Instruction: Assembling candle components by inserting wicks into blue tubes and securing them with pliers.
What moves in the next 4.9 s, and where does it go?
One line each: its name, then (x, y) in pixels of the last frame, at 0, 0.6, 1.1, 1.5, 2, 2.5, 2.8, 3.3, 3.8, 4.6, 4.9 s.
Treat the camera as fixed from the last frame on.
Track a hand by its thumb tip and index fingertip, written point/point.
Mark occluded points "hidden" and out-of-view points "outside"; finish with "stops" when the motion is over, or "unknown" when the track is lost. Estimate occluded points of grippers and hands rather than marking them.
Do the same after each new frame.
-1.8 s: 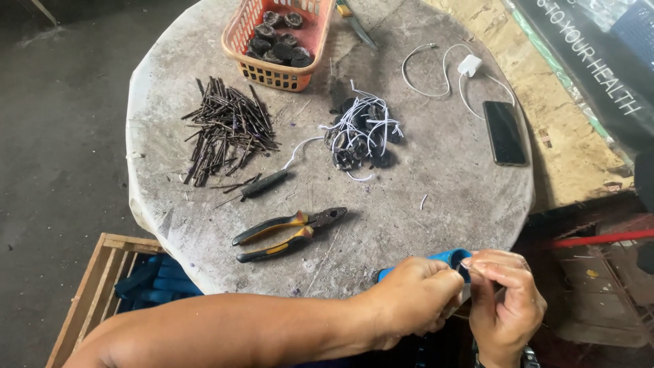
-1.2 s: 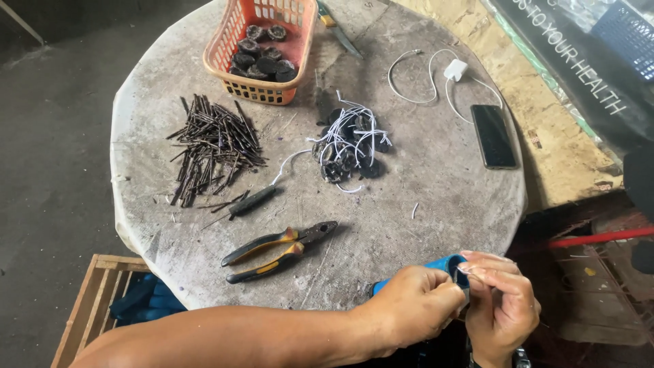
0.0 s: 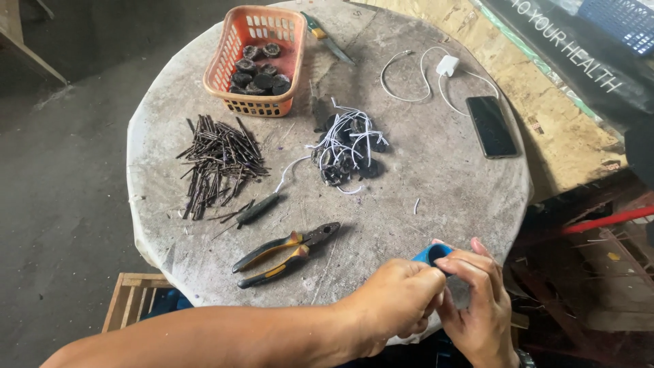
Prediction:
blue plastic tube: (429, 257) (425, 267) (428, 269) (431, 272) (442, 296) (428, 297) (417, 290) (420, 286) (434, 288) stops
thin dark metal rod: hidden hidden hidden hidden (419, 277) (405, 301) (409, 308) hidden hidden hidden hidden
left hand: (433, 286)/(433, 300) (439, 304)/(435, 318) (440, 299)/(441, 315) (445, 313)/(446, 339) (404, 303)/(386, 318) (390, 316)/(371, 329) (387, 312)/(368, 315) (407, 315)/(399, 318) (418, 309)/(413, 313) (414, 312)/(412, 321) (417, 307)/(414, 316)
right hand: (435, 282)/(445, 264) (437, 296)/(446, 275) (439, 306)/(442, 281) (445, 293)/(456, 278) (453, 324)/(473, 316) (443, 333)/(441, 322) (444, 312)/(441, 307) (449, 286)/(442, 292) (455, 289)/(448, 294) stops

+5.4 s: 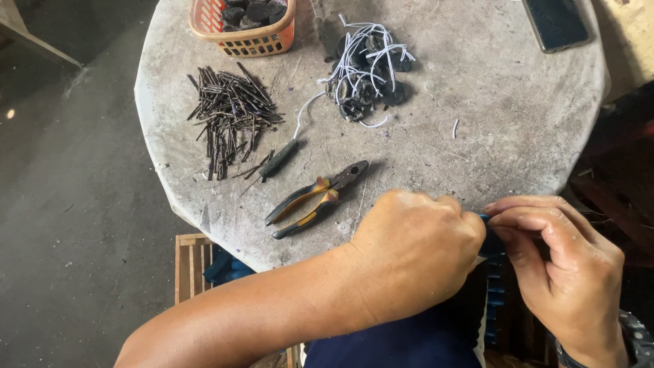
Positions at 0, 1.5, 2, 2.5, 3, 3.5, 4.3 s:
blue plastic tube: (486, 225) (473, 219) (458, 221) (459, 213) (462, 223) (457, 230) (487, 210)
left hand: (464, 239)/(455, 240) (466, 243)/(442, 257) (449, 245)/(455, 274) (462, 231)/(421, 238) (445, 234)/(415, 247) (440, 239)/(427, 257) (383, 212)/(380, 233)
right hand: (506, 217)/(493, 225) (486, 229)/(501, 221) (463, 255)/(482, 240) (454, 242)/(472, 231) (454, 248)/(473, 234) (441, 248)/(462, 211) (512, 216)/(552, 192)

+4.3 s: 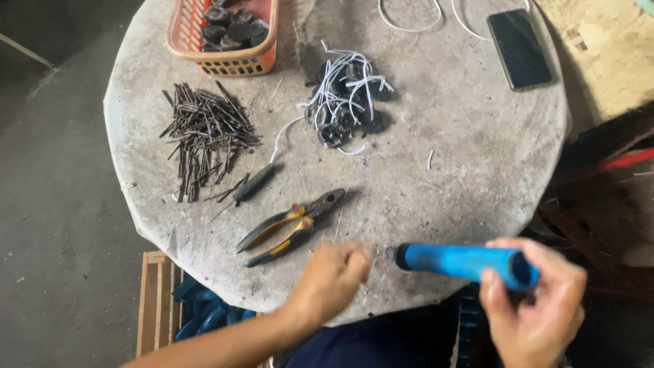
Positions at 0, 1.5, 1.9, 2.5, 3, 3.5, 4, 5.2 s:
blue plastic tube: (466, 263) (418, 286) (426, 289) (441, 296) (449, 296) (453, 296) (454, 294) (447, 284)
left hand: (363, 256)/(359, 280) (318, 271)/(311, 265) (264, 294)/(267, 294) (415, 341)/(427, 322) (438, 319)/(443, 317) (444, 315)/(441, 314) (442, 307)/(443, 304) (428, 304)/(390, 336)
right hand: (490, 272)/(528, 250) (452, 302)/(451, 301) unknown

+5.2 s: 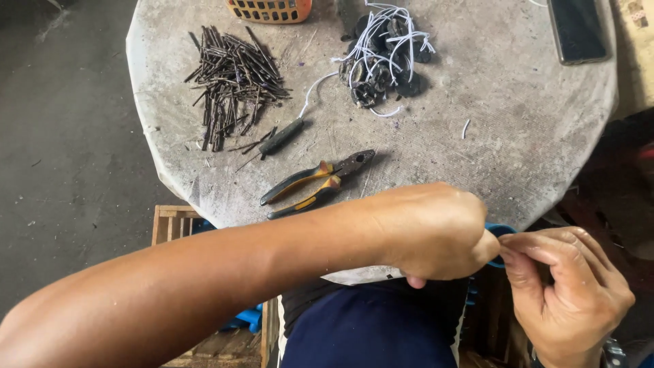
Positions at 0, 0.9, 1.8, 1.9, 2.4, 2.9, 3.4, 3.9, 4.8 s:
blue plastic tube: (497, 233) (487, 228) (461, 209) (461, 207) (470, 206) (483, 203) (480, 193) (496, 190) (493, 192)
thin dark metal rod: hidden hidden hidden hidden hidden (495, 217) (500, 202) hidden hidden
left hand: (489, 242)/(439, 274) (451, 247)/(444, 268) (473, 233)/(446, 282) (473, 231)/(449, 286) (477, 237)/(473, 269) (491, 235)/(474, 258) (503, 219)/(486, 250) (502, 220)/(488, 245) (496, 222)/(499, 248)
right hand: (506, 241)/(515, 244) (489, 256)/(513, 230) (480, 232)/(502, 215) (481, 229)/(498, 213) (482, 236)/(508, 216) (494, 233)/(520, 209) (498, 217)/(519, 197) (510, 210)/(512, 189) (498, 217)/(516, 186)

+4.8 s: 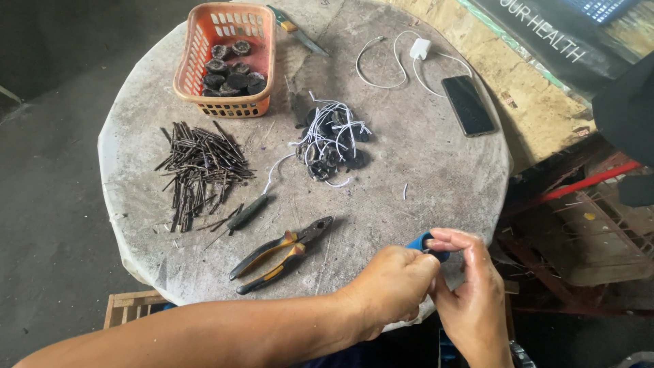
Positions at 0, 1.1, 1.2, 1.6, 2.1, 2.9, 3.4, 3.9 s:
blue plastic tube: (423, 244) (421, 247) (423, 247) (430, 244) (435, 242) (421, 280) (401, 275) (404, 286)
thin dark metal rod: hidden (433, 257) (436, 256) (437, 254) (438, 254) (419, 281) (398, 267) (409, 290)
left hand: (428, 269)/(433, 290) (428, 276)/(417, 296) (430, 276)/(417, 294) (432, 272)/(417, 290) (425, 265)/(411, 287) (397, 290)/(385, 309) (384, 284)/(372, 308) (392, 309)/(368, 332)
right hand: (431, 264)/(438, 238) (434, 260)/(444, 239) (437, 261)/(447, 240) (441, 259)/(453, 232) (440, 264)/(455, 216) (415, 294)/(407, 265) (412, 288)/(389, 253) (435, 281)/(420, 272)

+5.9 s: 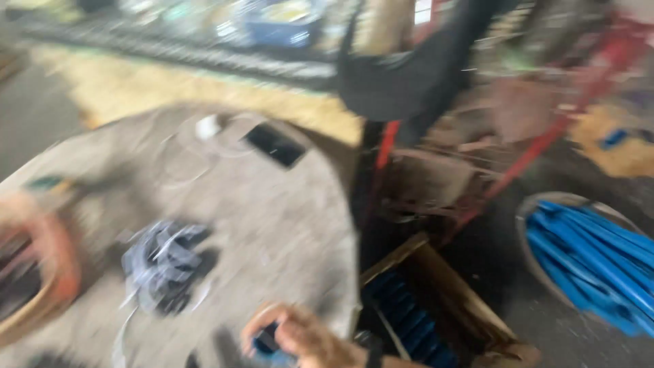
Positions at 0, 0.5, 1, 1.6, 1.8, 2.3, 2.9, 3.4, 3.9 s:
blue plastic tube: (269, 343) (258, 344) (246, 345) (234, 364) (235, 365) (238, 358) (237, 358) (244, 358) (252, 349)
thin dark metal rod: hidden hidden (248, 346) outside outside outside outside outside outside
right hand: (281, 327)/(250, 338) (289, 326)/(263, 319) outside/(228, 338) outside/(223, 337) outside/(222, 344) outside/(223, 339) outside/(219, 343) outside/(223, 348) outside/(228, 337)

